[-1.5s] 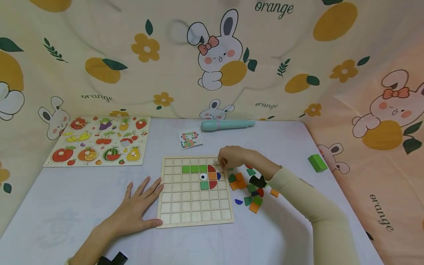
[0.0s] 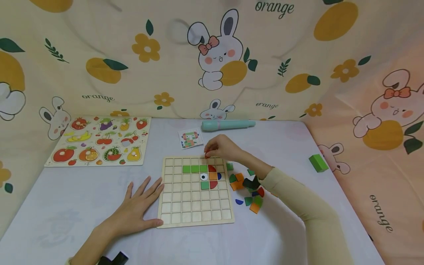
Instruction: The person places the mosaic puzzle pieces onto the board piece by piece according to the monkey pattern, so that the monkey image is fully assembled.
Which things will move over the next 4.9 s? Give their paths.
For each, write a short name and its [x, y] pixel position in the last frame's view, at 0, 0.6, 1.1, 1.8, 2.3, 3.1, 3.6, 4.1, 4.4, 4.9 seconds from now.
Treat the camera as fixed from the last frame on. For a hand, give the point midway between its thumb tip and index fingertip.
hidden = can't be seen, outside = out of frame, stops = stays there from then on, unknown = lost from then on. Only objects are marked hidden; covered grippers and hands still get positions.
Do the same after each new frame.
red quarter-circle tile: [207, 155] [177, 167] stops
orange square tile: [240, 177] [240, 177] [240, 177] [240, 177] [239, 176] [195, 172] [175, 176] stops
right hand: [210, 154] [180, 165] [180, 169] [200, 161] [239, 177] [199, 170] [178, 175] [178, 177] [180, 177] [232, 157]

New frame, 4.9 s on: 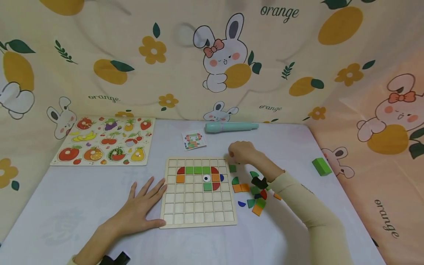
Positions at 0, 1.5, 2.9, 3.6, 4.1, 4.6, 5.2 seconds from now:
round white eye tile: [260, 166] [260, 166] [260, 166] [260, 166] [257, 164] [256, 164] [220, 165]
right hand: [235, 159] [178, 174] [175, 181] [238, 161] [258, 166] [257, 165] [223, 167]

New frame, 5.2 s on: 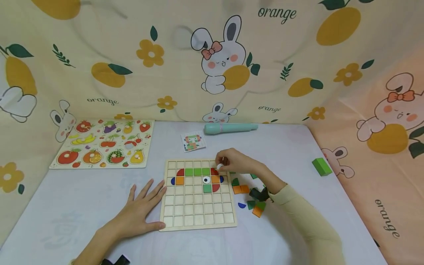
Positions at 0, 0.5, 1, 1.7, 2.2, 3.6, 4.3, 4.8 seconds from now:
round white eye tile: [219, 166] [188, 178] stops
red quarter-circle tile: [264, 196] [264, 196] [264, 196] [264, 196] [264, 196] [198, 183] [180, 189] [179, 187]
right hand: [222, 168] [190, 177] [191, 181] [194, 181] [242, 188] [199, 186] [181, 191] [180, 186]

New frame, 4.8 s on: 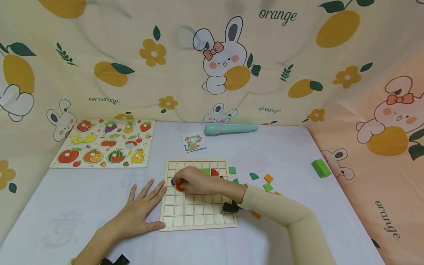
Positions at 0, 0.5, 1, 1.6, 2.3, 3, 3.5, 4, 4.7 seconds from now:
light green square tile: [268, 187] [268, 187] [268, 187] [268, 187] [268, 187] [251, 171] [192, 187] [189, 188] [189, 189]
right hand: [180, 185] [180, 189] [182, 191] [226, 177] [264, 183] [249, 174] [196, 185] [191, 187] [218, 181]

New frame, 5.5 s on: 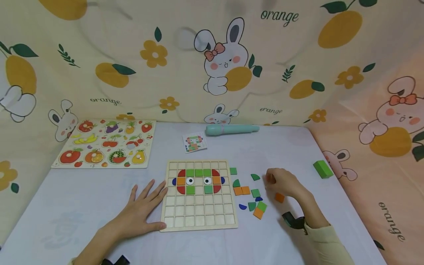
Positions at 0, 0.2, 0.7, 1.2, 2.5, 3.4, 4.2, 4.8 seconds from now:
dark green quarter-circle tile: [255, 177] [255, 177] [255, 176] [251, 177] [193, 196] [185, 201] [180, 201] [180, 200]
right hand: [269, 184] [271, 181] [255, 177] [254, 176] [198, 194] [185, 198] [181, 200] [189, 195]

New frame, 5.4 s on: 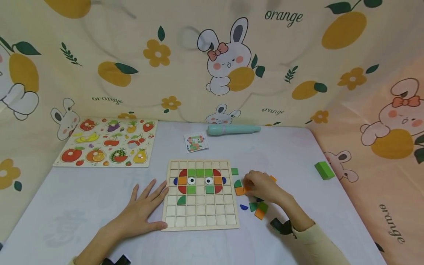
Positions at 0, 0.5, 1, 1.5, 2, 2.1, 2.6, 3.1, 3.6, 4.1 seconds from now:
orange square tile: [247, 189] [217, 188] [190, 199] stops
right hand: [248, 191] [219, 185] [193, 198] [193, 199] [196, 201] [196, 201] [243, 176] [273, 182] [272, 181] [269, 179]

